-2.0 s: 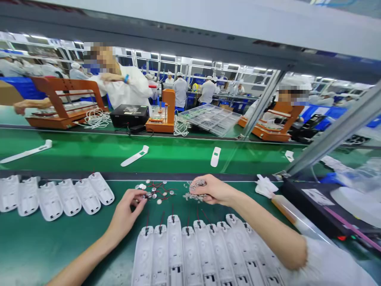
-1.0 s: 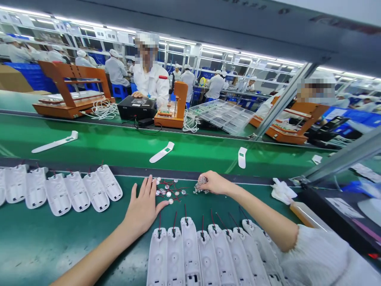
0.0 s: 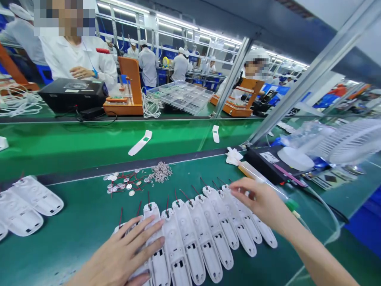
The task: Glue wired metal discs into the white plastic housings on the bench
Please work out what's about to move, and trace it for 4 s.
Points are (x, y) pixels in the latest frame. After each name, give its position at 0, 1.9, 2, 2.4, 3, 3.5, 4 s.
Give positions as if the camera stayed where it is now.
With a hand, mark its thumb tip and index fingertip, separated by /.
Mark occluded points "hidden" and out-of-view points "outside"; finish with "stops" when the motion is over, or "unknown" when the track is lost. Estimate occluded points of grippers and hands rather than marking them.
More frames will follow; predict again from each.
glue syringe with green cap: (264, 181) (264, 181) (264, 181) (261, 185) (273, 165) (269, 166) (334, 174)
right hand: (233, 190)/(229, 191) (233, 173)/(234, 163) (260, 184)/(252, 179) (267, 224)/(252, 229) (265, 153)/(261, 152) (259, 156)/(261, 154) (301, 154)/(302, 160)

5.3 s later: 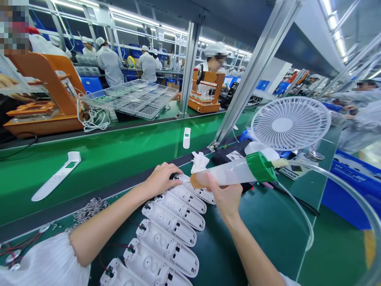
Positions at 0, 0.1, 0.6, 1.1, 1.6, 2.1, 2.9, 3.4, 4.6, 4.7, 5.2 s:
glue syringe with green cap: (232, 172) (233, 173) (233, 173) (231, 171) (232, 170) (231, 172) (244, 173) (231, 180) (224, 179) (223, 179) (227, 179)
left hand: (181, 181)/(183, 175) (181, 181)/(183, 175) (181, 181)/(183, 175) (181, 181)/(184, 175) (181, 181)/(183, 175) (180, 180)/(183, 174) (180, 181)/(183, 171) (169, 188)/(173, 180) stops
right hand: (206, 173)/(209, 177) (206, 173)/(209, 177) (206, 173)/(209, 176) (206, 173)/(208, 177) (208, 172)/(212, 174) (207, 172)/(209, 175) (217, 171)/(219, 178) (202, 181)/(205, 190) (197, 181)/(201, 185) (196, 181)/(200, 184) (199, 182)/(205, 187)

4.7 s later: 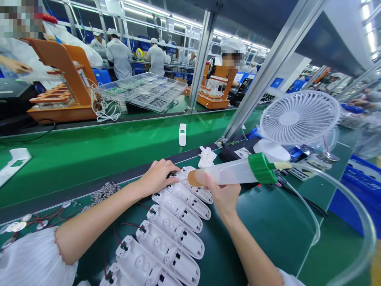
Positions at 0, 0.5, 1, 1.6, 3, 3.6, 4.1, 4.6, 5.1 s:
glue syringe with green cap: (232, 172) (236, 172) (264, 179) (235, 184) (237, 183) (240, 191) (224, 193) stops
left hand: (178, 179)/(181, 172) (178, 179)/(181, 172) (175, 183)/(180, 173) (173, 192)/(180, 182) (175, 192)/(180, 182) (163, 201)/(169, 189) stops
right hand: (205, 172)/(208, 176) (208, 173)/(213, 179) (244, 173)/(238, 177) (204, 184)/(209, 190) (206, 184)/(211, 187) (213, 190)/(214, 195) (192, 194)/(199, 197) (196, 195)/(205, 197) (193, 195)/(204, 189)

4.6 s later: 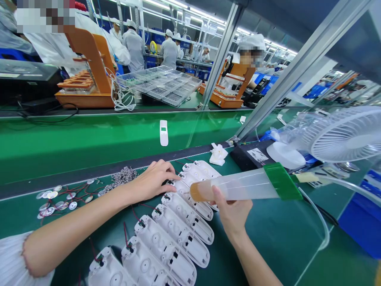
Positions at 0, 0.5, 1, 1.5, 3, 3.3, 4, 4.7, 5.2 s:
glue syringe with green cap: (244, 186) (242, 187) (258, 188) (262, 214) (261, 213) (259, 220) (253, 239) (261, 239) (261, 240)
left hand: (176, 190)/(181, 180) (175, 189)/(181, 179) (175, 189)/(182, 179) (170, 210)/(179, 197) (169, 208)/(180, 196) (169, 209)/(179, 196) (161, 227)/(171, 211) stops
right hand: (212, 185)/(218, 189) (209, 185)/(217, 181) (223, 184)/(227, 187) (220, 207)/(223, 198) (216, 209)/(223, 199) unknown

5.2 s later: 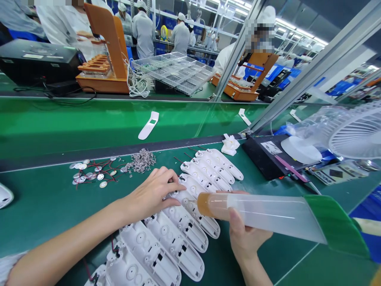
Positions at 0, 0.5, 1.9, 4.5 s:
glue syringe with green cap: (277, 214) (286, 211) (267, 233) hidden
left hand: (177, 201)/(186, 190) (176, 202)/(187, 188) (167, 213)/(175, 200) (155, 235)/(166, 218)
right hand: (227, 203)/(233, 193) (248, 202)/(243, 193) (216, 219)/(224, 203) unknown

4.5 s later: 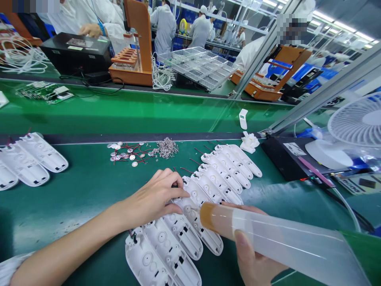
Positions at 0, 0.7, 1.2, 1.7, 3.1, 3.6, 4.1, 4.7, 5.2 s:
glue syringe with green cap: hidden (291, 245) (310, 249) (275, 253) (264, 247) (265, 250) (295, 264) outside outside
left hand: (180, 211)/(190, 198) (180, 210)/(191, 198) (174, 210)/(186, 194) (162, 213)/(172, 201) (163, 214)/(172, 200) (163, 213)/(172, 200) (147, 262)/(167, 224) (152, 240)/(166, 221) (153, 239)/(165, 222)

